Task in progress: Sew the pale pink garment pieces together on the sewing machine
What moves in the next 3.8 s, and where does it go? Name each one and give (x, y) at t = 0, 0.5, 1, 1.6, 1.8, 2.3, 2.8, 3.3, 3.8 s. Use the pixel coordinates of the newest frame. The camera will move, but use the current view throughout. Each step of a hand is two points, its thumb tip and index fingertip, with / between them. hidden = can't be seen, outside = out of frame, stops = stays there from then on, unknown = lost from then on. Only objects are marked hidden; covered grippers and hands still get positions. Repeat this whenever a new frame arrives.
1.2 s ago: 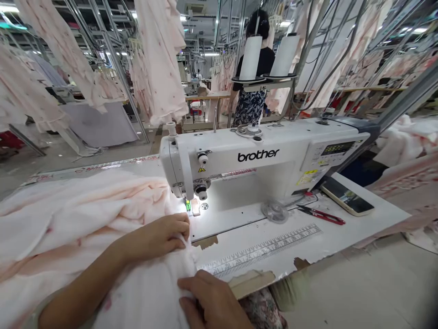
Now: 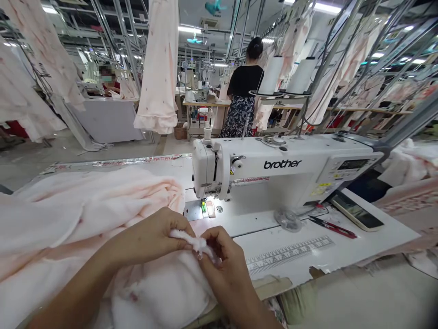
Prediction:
pale pink garment: (106, 233) (110, 233) (118, 234) (133, 218) (136, 221) (140, 212) (142, 207) (143, 208) (138, 216)
left hand: (193, 245)/(197, 247) (195, 259)/(197, 260) (198, 261)/(202, 256) (197, 213)/(195, 220) (192, 212)/(190, 218) unknown
right hand: (204, 255)/(199, 245) (199, 277)/(212, 272) (212, 271)/(201, 264) (212, 238)/(214, 240) (211, 236)/(214, 241) (211, 225)/(213, 229) (212, 226)/(213, 228) (213, 228)/(211, 227) (212, 239)/(216, 233)

